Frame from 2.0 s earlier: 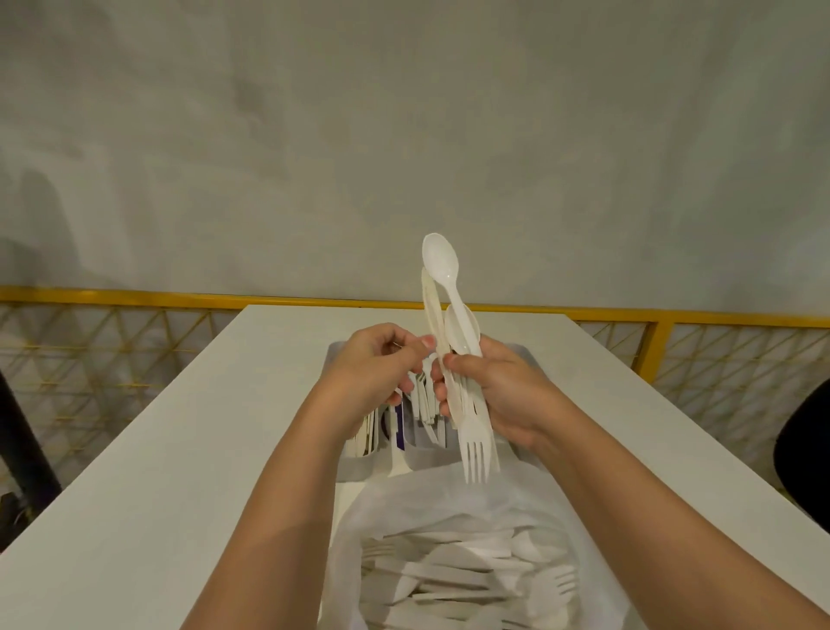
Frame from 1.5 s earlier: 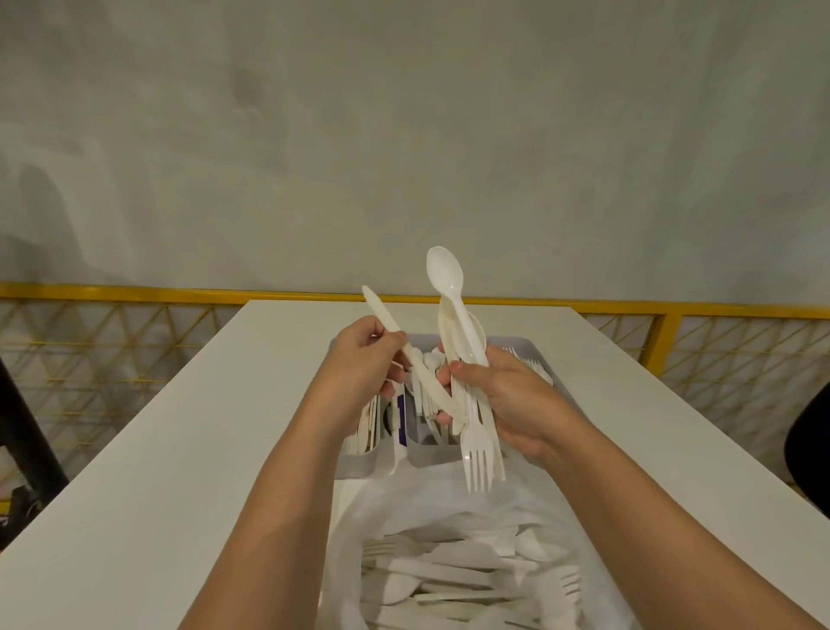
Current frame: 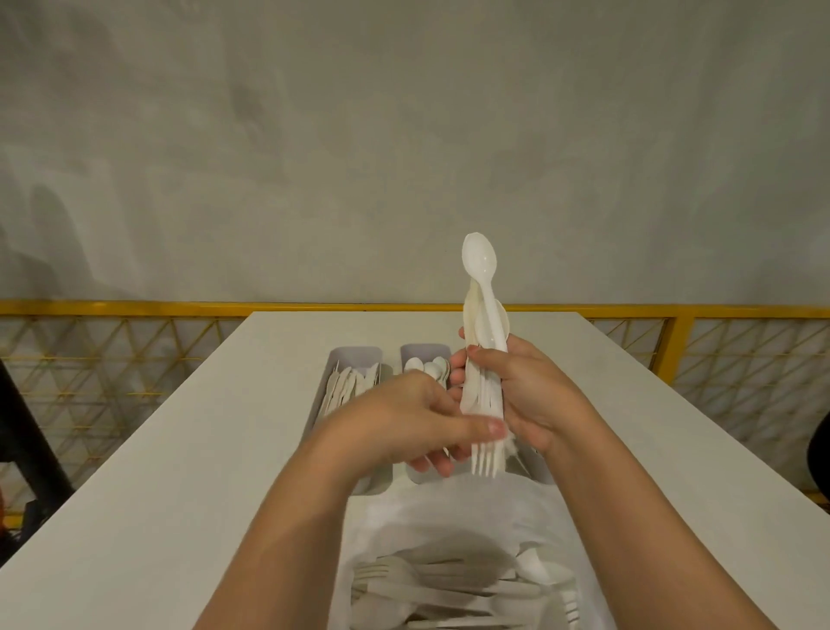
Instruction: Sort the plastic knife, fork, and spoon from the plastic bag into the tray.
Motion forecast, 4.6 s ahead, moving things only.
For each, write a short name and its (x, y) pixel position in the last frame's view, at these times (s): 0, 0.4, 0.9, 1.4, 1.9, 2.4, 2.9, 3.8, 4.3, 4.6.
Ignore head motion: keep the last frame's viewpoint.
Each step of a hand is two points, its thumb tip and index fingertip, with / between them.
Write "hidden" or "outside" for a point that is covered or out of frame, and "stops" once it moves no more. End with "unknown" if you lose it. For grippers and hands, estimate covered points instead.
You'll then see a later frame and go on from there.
bunch of white plastic cutlery: (485, 361) (523, 348) (537, 348) (615, 338) (631, 341) (608, 353) (608, 373) (577, 373) stops
white plastic fork: (486, 409) (485, 382) (408, 364) (542, 369) (539, 416) (547, 414) stops
white plastic spoon: (489, 299) (533, 296) (543, 287) (611, 281) (622, 289) (593, 293) (530, 345) (430, 310) (426, 396) hidden
white plastic spoon: hidden hidden hidden hidden hidden hidden (610, 357) (443, 311) (439, 391) hidden
left hand: (507, 423)/(486, 451) (460, 437)/(443, 444) (356, 315)/(355, 324) (524, 336)/(520, 326) (528, 372)/(515, 359) (565, 234)/(580, 249) (557, 274)/(562, 285) (441, 282)/(436, 266) (438, 371)/(430, 361) unknown
right hand: (461, 350)/(449, 339) (498, 332)/(494, 325) (517, 332)/(508, 327) (595, 329)/(592, 321) (611, 333)/(614, 325) (585, 348)/(571, 334) (573, 342)/(559, 322) (558, 359)/(537, 348) stops

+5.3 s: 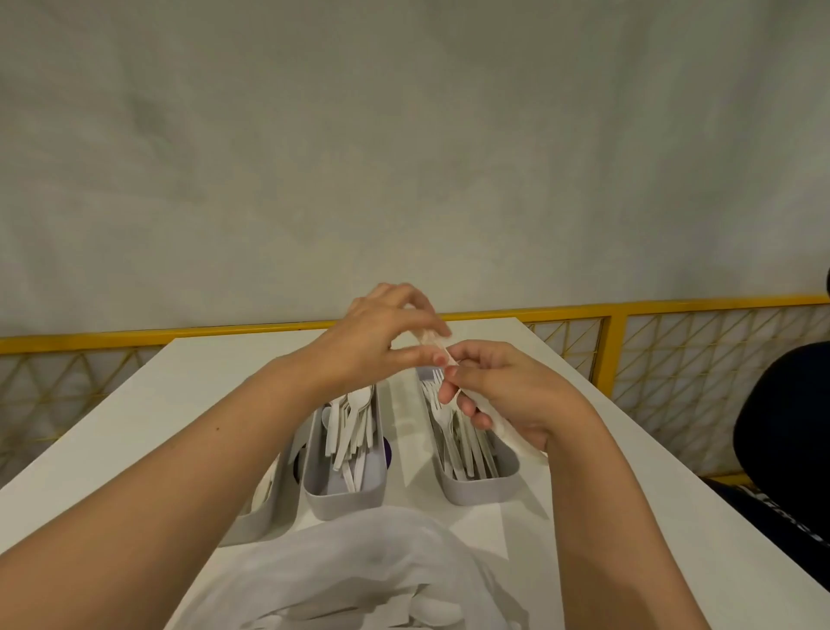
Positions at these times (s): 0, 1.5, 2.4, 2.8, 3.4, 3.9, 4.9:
bunch of white plastic cutlery: (469, 392) (433, 404) (410, 386) (350, 356) (294, 394) (246, 451) hidden
cream plastic knife: (447, 364) (359, 321) (294, 335) (324, 370) hidden hidden hidden
left hand: (448, 350)/(458, 331) (399, 353)/(386, 368) (353, 361)/(332, 371) (337, 382)/(350, 405) (261, 395)/(275, 421) (204, 452)/(209, 440) (276, 581)/(286, 589)
right hand: (443, 370)/(428, 371) (402, 376)/(397, 391) (388, 350)/(375, 369) (344, 353)/(329, 357) (286, 384)/(275, 394) (245, 436)/(232, 439) (315, 628)/outside

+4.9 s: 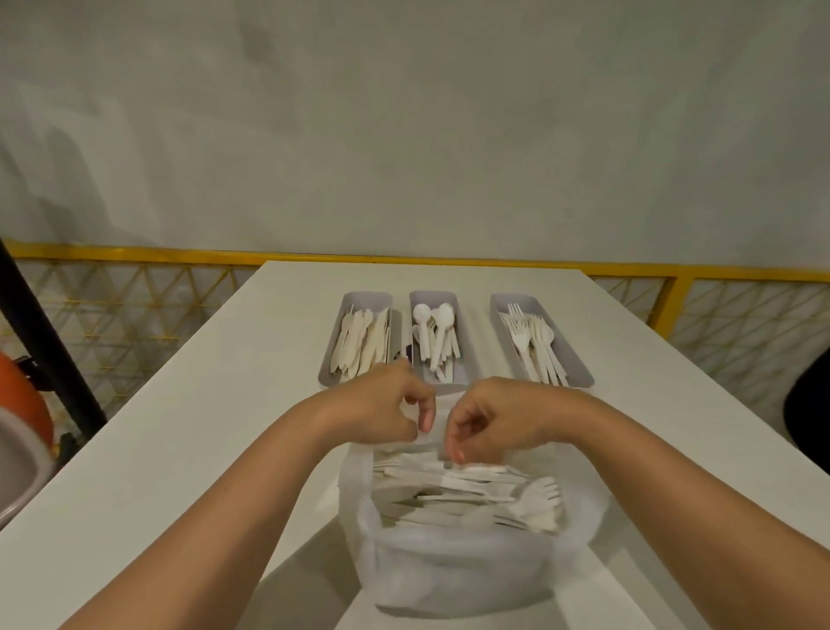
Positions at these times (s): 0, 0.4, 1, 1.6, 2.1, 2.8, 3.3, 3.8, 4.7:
bunch of white plastic spoons and forks: hidden (452, 479) (444, 468) (451, 453) (472, 384) (501, 303) (525, 304) (527, 311) (540, 312)
white plastic spoon: hidden hidden hidden (465, 487) (483, 384) (556, 228) (544, 232) (607, 256) (423, 223)
white plastic spoon: hidden hidden hidden hidden (484, 412) (497, 324) (521, 322) (522, 335) (538, 332)
white plastic fork: hidden hidden hidden hidden hidden (513, 262) (534, 263) (524, 268) (537, 272)
left hand: (414, 427)/(427, 430) (387, 436)/(417, 416) (364, 415)/(411, 407) (350, 423)/(399, 415) (393, 412)/(422, 399) (461, 238)/(465, 259) (423, 228)/(436, 224) (507, 228)/(495, 260) (350, 223)/(361, 209)
right hand: (449, 458)/(447, 462) (451, 506)/(424, 443) (446, 495)/(435, 460) (463, 472)/(480, 466) (454, 388)/(451, 391) (472, 280)/(464, 285) (494, 282)/(490, 297) (484, 293)/(478, 296) (501, 295)/(487, 301)

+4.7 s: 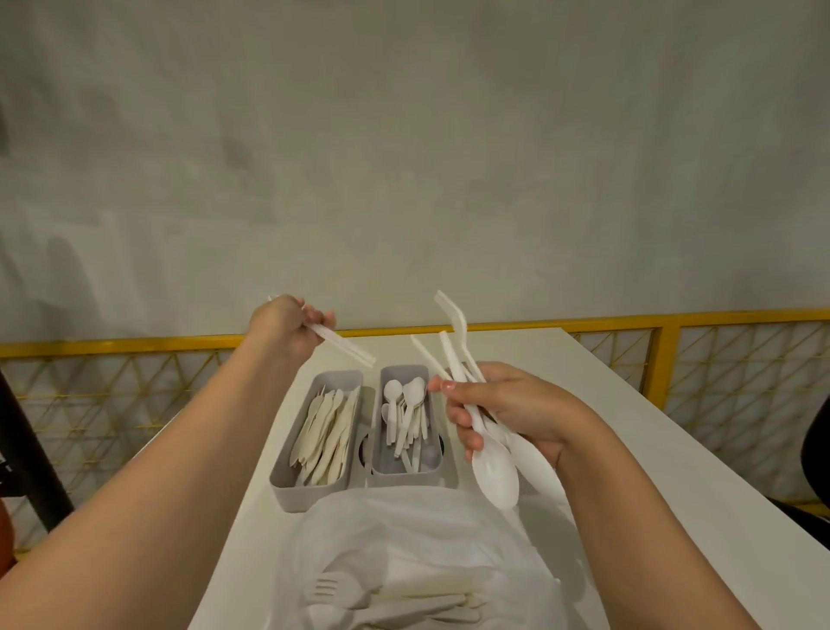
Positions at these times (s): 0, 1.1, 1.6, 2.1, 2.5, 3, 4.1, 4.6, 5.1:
bunch of white plastic spoons and forks: (476, 400) (507, 364) (506, 365) (511, 358) (535, 346) (488, 357) (494, 359) (495, 359) hidden
white plastic spoon: (324, 333) (410, 406) (412, 408) (412, 408) (412, 408) (412, 408) hidden hidden hidden
white plastic spoon: (476, 422) (500, 369) (497, 370) (499, 371) (487, 363) (399, 338) (415, 419) hidden hidden
white plastic spoon: hidden hidden hidden hidden (528, 357) (488, 365) (494, 366) (496, 370) (468, 384)
white plastic fork: (469, 359) (520, 323) (518, 324) (526, 324) (548, 325) (486, 336) (492, 336) (494, 336) (483, 350)
left hand: (301, 316)/(307, 303) (391, 385)/(383, 385) (428, 365)/(414, 341) (536, 399)/(497, 398) (450, 373)/(466, 372) (373, 326)/(378, 321) (421, 408)/(418, 408) (442, 345)/(440, 357) (446, 319)/(446, 337)
right hand: (434, 386)/(423, 391) (480, 331)/(476, 335) (478, 331)/(474, 333) (494, 328)/(492, 331) (505, 318)/(504, 327) (443, 364)/(440, 359) (458, 351)/(448, 352) (462, 326)/(451, 352) (460, 330)/(443, 364)

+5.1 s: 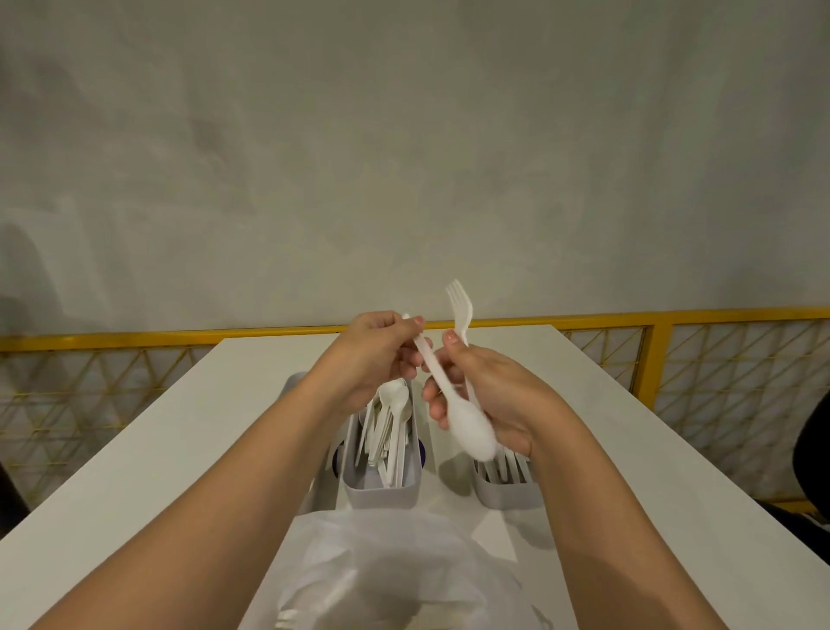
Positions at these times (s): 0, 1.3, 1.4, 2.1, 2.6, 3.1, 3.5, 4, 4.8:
white plastic spoon: (449, 391) (360, 355) (363, 356) (381, 405) (376, 422) hidden hidden hidden hidden
white plastic fork: (466, 353) (472, 416) hidden hidden hidden hidden hidden hidden hidden
bunch of white plastic cutlery: hidden hidden hidden hidden hidden hidden hidden outside (385, 545)
white plastic spoon: hidden hidden hidden hidden hidden outside outside (358, 621) (407, 535)
left hand: (425, 318)/(424, 339) (329, 348)/(328, 353) (335, 349)/(333, 353) (352, 425)/(351, 403) (351, 475)/(349, 451) (351, 439)/(347, 419) (364, 451)/(377, 429) (314, 542)/(325, 547) (286, 532)/(307, 539)
right hand: (440, 331)/(421, 369) (461, 399)/(454, 388) (427, 381)/(417, 391) (383, 400)/(380, 414) (363, 418)/(369, 419) (354, 458)/(350, 466) outside/(318, 606) outside (379, 554)/(349, 534)

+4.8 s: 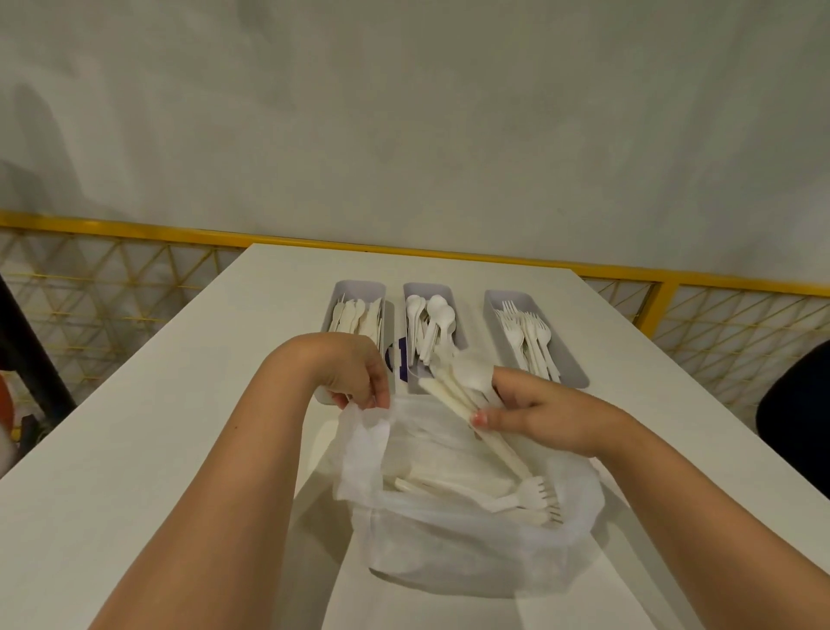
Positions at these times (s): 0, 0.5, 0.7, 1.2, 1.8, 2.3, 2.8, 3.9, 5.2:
bunch of white plastic cutlery: (475, 409) (454, 338) (437, 341) (380, 326) (323, 310) (332, 310) (337, 313) (364, 334) (368, 317)
white plastic spoon: (495, 403) (468, 308) (447, 307) (402, 300) (440, 334) (430, 334) hidden hidden hidden
white plastic fork: hidden hidden (441, 341) (388, 320) (325, 298) (332, 298) (339, 298) (516, 231) (517, 331)
left hand: (369, 400)/(389, 407) (464, 291)/(479, 325) (453, 286)/(469, 310) (377, 273)/(399, 288) (316, 248)/(328, 261) (323, 251)/(335, 262) (333, 256)/(346, 266) (363, 283)/(374, 292) (358, 262)/(376, 271)
right hand: (467, 416)/(446, 397) (435, 328)/(410, 302) (421, 322)/(396, 316) (407, 299)/(392, 308) (452, 318)/(446, 311) (426, 307)/(431, 302) (407, 308)/(399, 292) (533, 210)/(529, 214) (376, 337)/(387, 329)

